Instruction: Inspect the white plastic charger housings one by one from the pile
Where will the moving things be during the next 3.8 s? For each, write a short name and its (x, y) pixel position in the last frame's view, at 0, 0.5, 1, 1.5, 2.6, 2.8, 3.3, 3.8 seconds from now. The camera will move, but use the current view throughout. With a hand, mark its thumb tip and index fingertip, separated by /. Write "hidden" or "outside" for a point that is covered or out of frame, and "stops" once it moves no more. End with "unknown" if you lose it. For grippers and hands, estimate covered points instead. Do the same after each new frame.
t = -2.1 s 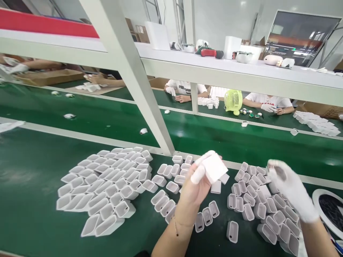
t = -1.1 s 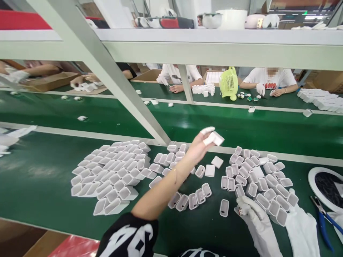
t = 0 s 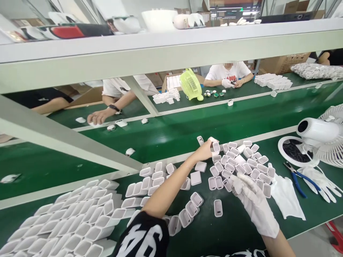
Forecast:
white charger housing: (215, 148) (226, 184) (225, 185) (231, 190) (225, 190) (224, 190) (227, 191) (227, 193)
charger circuit insert with white cap: (233, 184) (241, 187) (238, 192) (237, 192) (228, 191) (228, 191) hidden hidden
left hand: (220, 154)/(222, 145) (231, 195)/(239, 173) (229, 195)/(239, 175) (231, 199)/(241, 178) (226, 208)/(234, 178) (226, 205)/(233, 178) (231, 206)/(238, 184) (229, 213)/(237, 186)
right hand: (244, 185)/(239, 174) (243, 198)/(243, 178) (237, 203)/(239, 184) (244, 205)/(233, 163) (237, 190)/(220, 169) (230, 191)/(220, 167) (226, 191)/(213, 165) (225, 201)/(218, 163)

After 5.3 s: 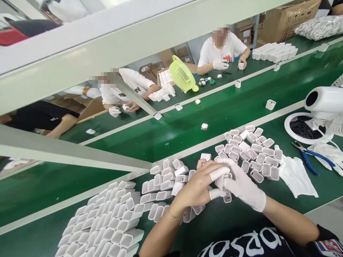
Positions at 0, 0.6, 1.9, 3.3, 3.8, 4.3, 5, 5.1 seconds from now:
white charger housing: (224, 181) (175, 131) (220, 117) stops
white charger housing: hidden hidden hidden (185, 175) (190, 182) (190, 184) (199, 188) (202, 185)
charger circuit insert with white cap: (204, 126) hidden (200, 141) (219, 172) (209, 183) (209, 182) (212, 188) (213, 187)
left hand: (228, 196)/(231, 173) (169, 126)/(179, 128) (191, 140)/(200, 147) (185, 176)/(196, 165) (193, 165)/(200, 180) (189, 167)/(202, 182) (202, 166)/(213, 177) (199, 168)/(215, 178)
right hand: (218, 179)/(213, 162) (207, 124)/(209, 121) (201, 150)/(195, 132) (224, 185)/(222, 160) (218, 195)/(209, 171) (218, 195)/(209, 173) (204, 193)/(196, 173) (201, 191)/(198, 173)

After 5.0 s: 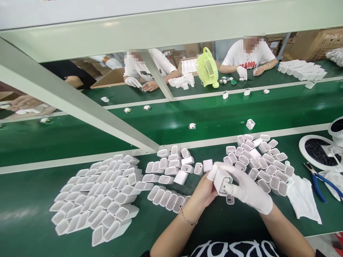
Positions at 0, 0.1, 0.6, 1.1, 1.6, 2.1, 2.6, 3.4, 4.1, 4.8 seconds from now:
white charger housing: (222, 182) (224, 180) (226, 185) (177, 137) (184, 125) (196, 131) stops
white charger housing: hidden hidden hidden hidden hidden hidden (214, 153) (212, 183) (211, 189) (214, 189)
charger circuit insert with white cap: (192, 126) (192, 126) (192, 126) (192, 126) (206, 123) (225, 134) (236, 158) (228, 178) (220, 188) (218, 190)
left hand: (219, 162)/(225, 175) (216, 163)/(226, 177) (225, 187)/(237, 176) (179, 127)/(186, 133) (189, 121)/(188, 125) (204, 155)/(212, 145) (216, 149)/(220, 151) (209, 174)/(218, 183) (213, 184)/(219, 189) (213, 192)/(221, 190)
right hand: (225, 188)/(212, 167) (220, 186)/(214, 167) (218, 182)/(216, 172) (205, 126)/(206, 122) (208, 127)/(210, 124) (232, 137)/(232, 131) (242, 158)/(241, 146) (236, 193)/(235, 168) (227, 205)/(223, 179) (230, 213)/(215, 174)

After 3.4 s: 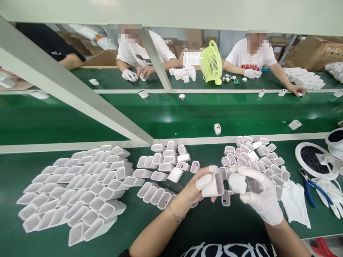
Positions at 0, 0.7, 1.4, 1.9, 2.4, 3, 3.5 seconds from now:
white charger housing: (213, 185) (212, 191) (215, 192) (225, 185) (225, 184) (220, 178) (209, 152)
charger circuit insert with white cap: (237, 183) (226, 192) (224, 195) hidden hidden hidden hidden
left hand: (211, 176)/(218, 184) (217, 187)/(220, 191) (216, 195)/(220, 192) (210, 172)/(216, 159) (230, 199)/(232, 172) (225, 187)/(223, 165) (207, 133)/(222, 149)
right hand: (240, 198)/(241, 172) (230, 209)/(229, 183) (234, 219)/(220, 176) (223, 192)/(223, 174) (224, 184)/(222, 165) (239, 183)/(228, 159) (237, 191)/(245, 208)

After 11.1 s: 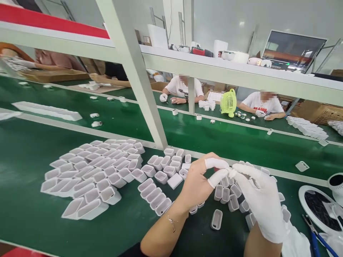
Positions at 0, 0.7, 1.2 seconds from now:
charger circuit insert with white cap: (232, 172) (229, 169) (249, 210)
left hand: (226, 167)/(229, 172) (223, 164)/(226, 171) (245, 204)/(254, 217)
right hand: (234, 172)/(229, 170) (249, 169)/(244, 164) (243, 162)/(245, 157)

